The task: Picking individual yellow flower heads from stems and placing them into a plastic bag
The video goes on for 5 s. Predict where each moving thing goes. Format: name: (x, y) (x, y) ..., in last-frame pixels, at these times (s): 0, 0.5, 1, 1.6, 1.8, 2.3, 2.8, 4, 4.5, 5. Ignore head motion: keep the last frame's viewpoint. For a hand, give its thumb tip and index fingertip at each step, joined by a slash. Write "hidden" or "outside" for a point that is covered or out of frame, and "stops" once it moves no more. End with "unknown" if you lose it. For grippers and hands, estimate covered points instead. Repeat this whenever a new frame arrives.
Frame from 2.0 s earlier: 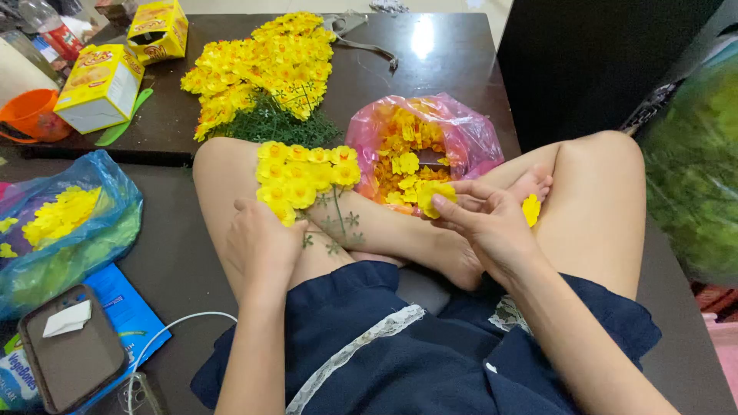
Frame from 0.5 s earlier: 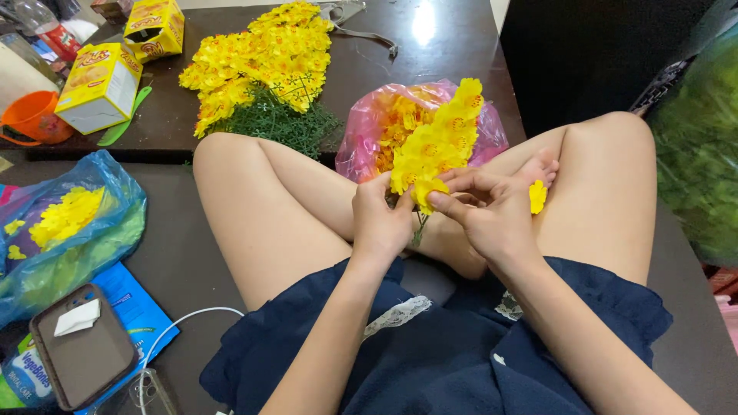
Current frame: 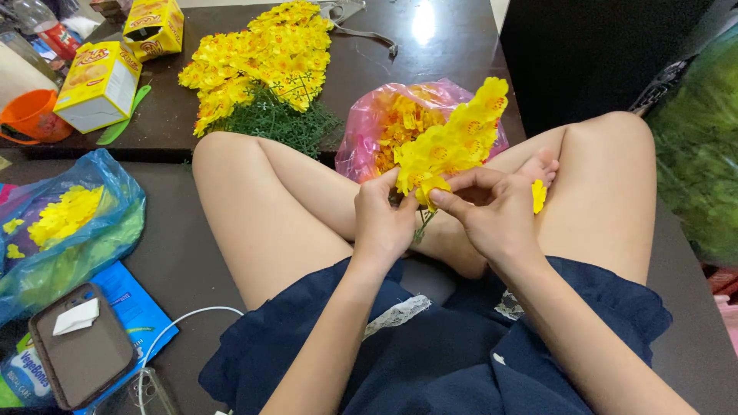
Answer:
green sprig with yellow flowers: (447, 148) (460, 145) (238, 97) (230, 161) stops
layered yellow flower head: (432, 190) (431, 188) (267, 142) (226, 198) stops
left hand: (414, 191)/(411, 172) (420, 187)/(417, 166) (268, 153)/(263, 147) (352, 162)/(348, 158) (392, 172)/(390, 163) (402, 159)/(401, 149) (402, 153)/(400, 150) (404, 148)/(399, 144) (410, 152)/(411, 150) (406, 151)/(407, 141)
right hand: (432, 194)/(444, 185) (430, 185)/(442, 179) (417, 173)/(431, 162) (427, 169)/(418, 160) (426, 173)/(424, 167) (431, 171)/(427, 167) (435, 180)/(435, 173) (429, 152)/(426, 144) (422, 159)/(424, 148) (418, 162)/(429, 153)

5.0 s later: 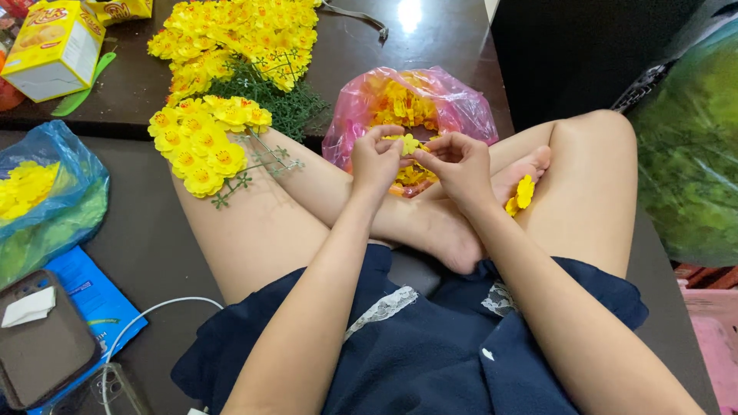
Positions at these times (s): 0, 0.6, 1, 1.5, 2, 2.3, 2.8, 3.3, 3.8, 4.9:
yellow flower head with orange center: (407, 144) (414, 145) (417, 146) (418, 145) (423, 146) (421, 147) (425, 153) (416, 152) hidden (414, 140)
flat yellow petal layer: (525, 191) (525, 191) (525, 191) (525, 191) (525, 191) (525, 191) (525, 191) (525, 191) hidden (448, 134)
left hand: (400, 140)/(401, 129) (406, 142)/(407, 136) (414, 139)/(414, 130) (414, 140)/(418, 132) (416, 144)/(424, 136) (415, 143)/(420, 137) (412, 150)/(427, 143) (401, 146)/(401, 137) (581, 200)/(548, 174) (404, 144)/(407, 137)
right hand: (413, 152)/(425, 143) (408, 153)/(424, 147) (408, 161)/(422, 151) (407, 156)/(421, 149) (410, 150)/(423, 150) (411, 154)/(422, 148) (409, 151)/(414, 137) (421, 150)/(421, 140) (413, 169)/(404, 162) (432, 140)/(441, 123)

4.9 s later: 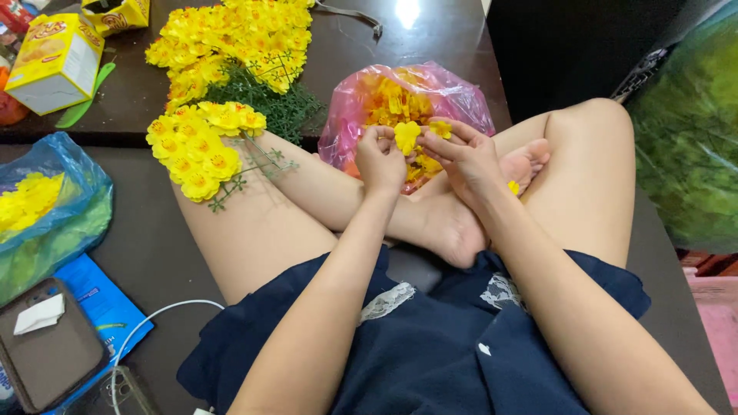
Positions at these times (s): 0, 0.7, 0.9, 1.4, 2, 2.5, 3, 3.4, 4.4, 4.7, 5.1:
yellow flower head with orange center: (407, 137) (414, 147) (430, 146) (529, 157) (407, 148) (411, 145) (413, 146) (415, 147) (429, 149) (420, 155) (417, 160)
flat yellow petal layer: (439, 129) (439, 141) (461, 137) (546, 155) (536, 171) (536, 171) (536, 171) (536, 171) (536, 171) (536, 171) (575, 180)
left hand: (398, 141)/(400, 134) (401, 149)/(405, 144) (386, 133)/(390, 137) (400, 135)/(389, 141) (403, 144)/(399, 143) (407, 140)/(405, 140) (414, 143)/(414, 137) (414, 145)/(415, 138) (555, 187)/(533, 154) (533, 174)/(534, 166) (569, 193)/(553, 177)
right hand: (423, 136)/(433, 118) (416, 154)/(433, 129) (432, 146)/(454, 122) (524, 161)/(529, 147) (421, 141)/(416, 132) (408, 158)/(416, 148) (409, 150)/(421, 140) (411, 151)/(421, 141) (424, 154)/(423, 132) (405, 161)/(410, 145) (401, 166)/(403, 156)

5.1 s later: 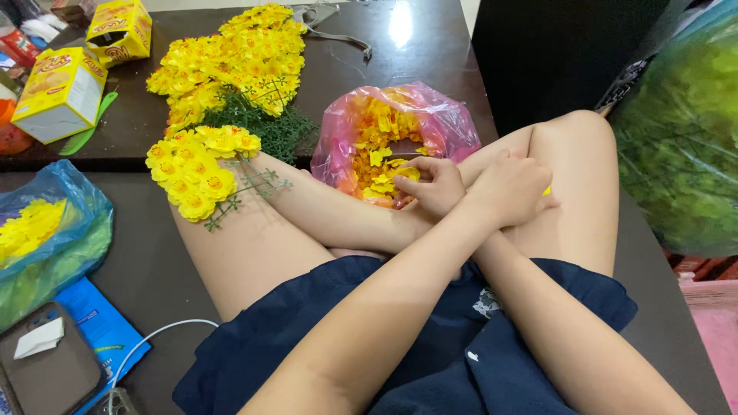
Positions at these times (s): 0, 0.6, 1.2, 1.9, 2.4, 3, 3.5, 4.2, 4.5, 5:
yellow flower head with orange center: (406, 175) (406, 176) (417, 162) (410, 167) (500, 136) (512, 137) (406, 154) (416, 160) stops
flat yellow petal layer: (547, 190) (518, 151) (404, 155) (428, 160) (516, 136) (516, 164) (516, 178) stops
left hand: (553, 203)/(537, 188) (510, 155)/(520, 136) (395, 151)/(388, 148) (393, 173)/(395, 166) (400, 160)/(398, 165) (395, 172)/(407, 161) (396, 168)/(395, 148) (402, 153)/(399, 152) (402, 148)/(403, 150) (411, 150)/(412, 152)
right hand: (391, 181)/(393, 172) (388, 181)/(392, 171) (408, 165)/(410, 156) (404, 172)/(424, 148) (495, 143)/(499, 123) (487, 133)/(497, 126) (395, 157)/(404, 142) (414, 165)/(419, 155) (407, 173)/(416, 163) (412, 167)/(424, 162)

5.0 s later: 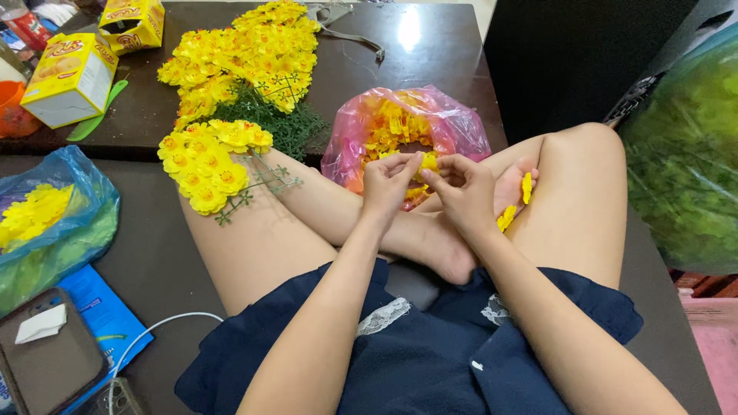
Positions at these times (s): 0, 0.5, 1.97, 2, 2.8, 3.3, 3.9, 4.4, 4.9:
green sprig with yellow flowers: (213, 161) (213, 161) (213, 161) (213, 161) (213, 161) (206, 158) (275, 172) (333, 176) (332, 174)
yellow flower head with orange center: (427, 165) (425, 164) (430, 165) (430, 166) (427, 171) (430, 165) (399, 183) (387, 200) (388, 200)
left hand: (422, 154)/(423, 155) (418, 157)/(424, 158) (419, 156)/(422, 151) (420, 155)/(422, 151) (354, 136)/(352, 139) (219, 204)/(187, 221) (332, 193)/(330, 198) (382, 195)/(385, 196) (372, 199)/(375, 195)
right hand: (423, 171)/(434, 166) (414, 171)/(428, 161) (426, 162)/(439, 153) (426, 162)/(439, 153) (426, 167)/(427, 165) (430, 163)/(431, 158) (398, 185)/(400, 179) (386, 203)/(392, 199) (390, 196)/(396, 189)

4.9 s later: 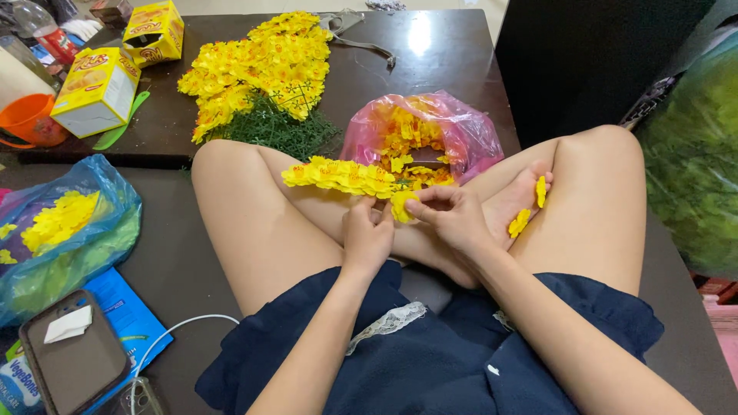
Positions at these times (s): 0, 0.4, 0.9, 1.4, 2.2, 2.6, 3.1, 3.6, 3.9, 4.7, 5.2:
green sprig with yellow flowers: (347, 181) (349, 182) (346, 182) (338, 182) (331, 182) (332, 182) (333, 182) (317, 181) stops
yellow flower head with orange center: (402, 206) (403, 208) (401, 209) (394, 207) (397, 209) (397, 210) (398, 211) (364, 216) (359, 217) (349, 222) (349, 222)
small orange flower center: hidden hidden hidden hidden hidden hidden hidden (436, 162) (439, 167) (448, 181) (424, 175)
left hand: (387, 206)/(389, 202) (391, 209)/(393, 202) (392, 210)/(392, 198) (385, 208)/(385, 202) (378, 209)/(381, 209) (380, 210)/(382, 209) (381, 210)/(384, 209) (327, 219)/(311, 191) (383, 158)/(389, 151) (420, 158)/(419, 158) (415, 161)/(413, 169)
right hand: (404, 203)/(410, 196) (404, 204)/(411, 200) (401, 208)/(406, 204) (386, 207)/(398, 197) (386, 183)/(377, 171) (385, 189)/(382, 184) (393, 186)/(394, 183) (438, 160)/(441, 158) (453, 189)/(446, 179) (447, 179)/(440, 168) (419, 176)/(421, 170)

